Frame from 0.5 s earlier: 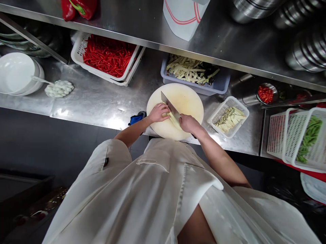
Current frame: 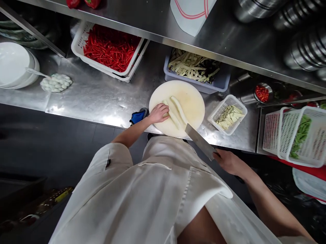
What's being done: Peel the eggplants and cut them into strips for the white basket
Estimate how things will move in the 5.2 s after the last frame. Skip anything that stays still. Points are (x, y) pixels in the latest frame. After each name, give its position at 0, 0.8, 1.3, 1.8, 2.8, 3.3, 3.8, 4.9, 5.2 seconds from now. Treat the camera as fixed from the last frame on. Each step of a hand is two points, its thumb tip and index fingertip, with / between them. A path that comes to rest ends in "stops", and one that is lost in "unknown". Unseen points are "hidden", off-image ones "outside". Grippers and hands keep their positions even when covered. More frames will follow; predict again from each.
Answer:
steel cleaver: (201, 142) (170, 108) (177, 117) (182, 124) (184, 104) (188, 111) (193, 123) (187, 132) (208, 124)
left hand: (170, 116)/(170, 112) (168, 118)/(169, 114) (170, 122)/(173, 118) (176, 128)/(178, 127) (178, 110)/(178, 108) (179, 115)/(181, 113) (181, 117)/(182, 115) (189, 117)/(190, 105) (189, 113)/(190, 107)
right hand: (212, 153)/(215, 159) (178, 119)/(179, 122) (186, 127)/(190, 130) (194, 138)/(196, 138) (193, 114)/(193, 116) (197, 120)/(199, 122) (202, 135)/(204, 139) (190, 135)/(189, 139) (209, 134)/(209, 138)

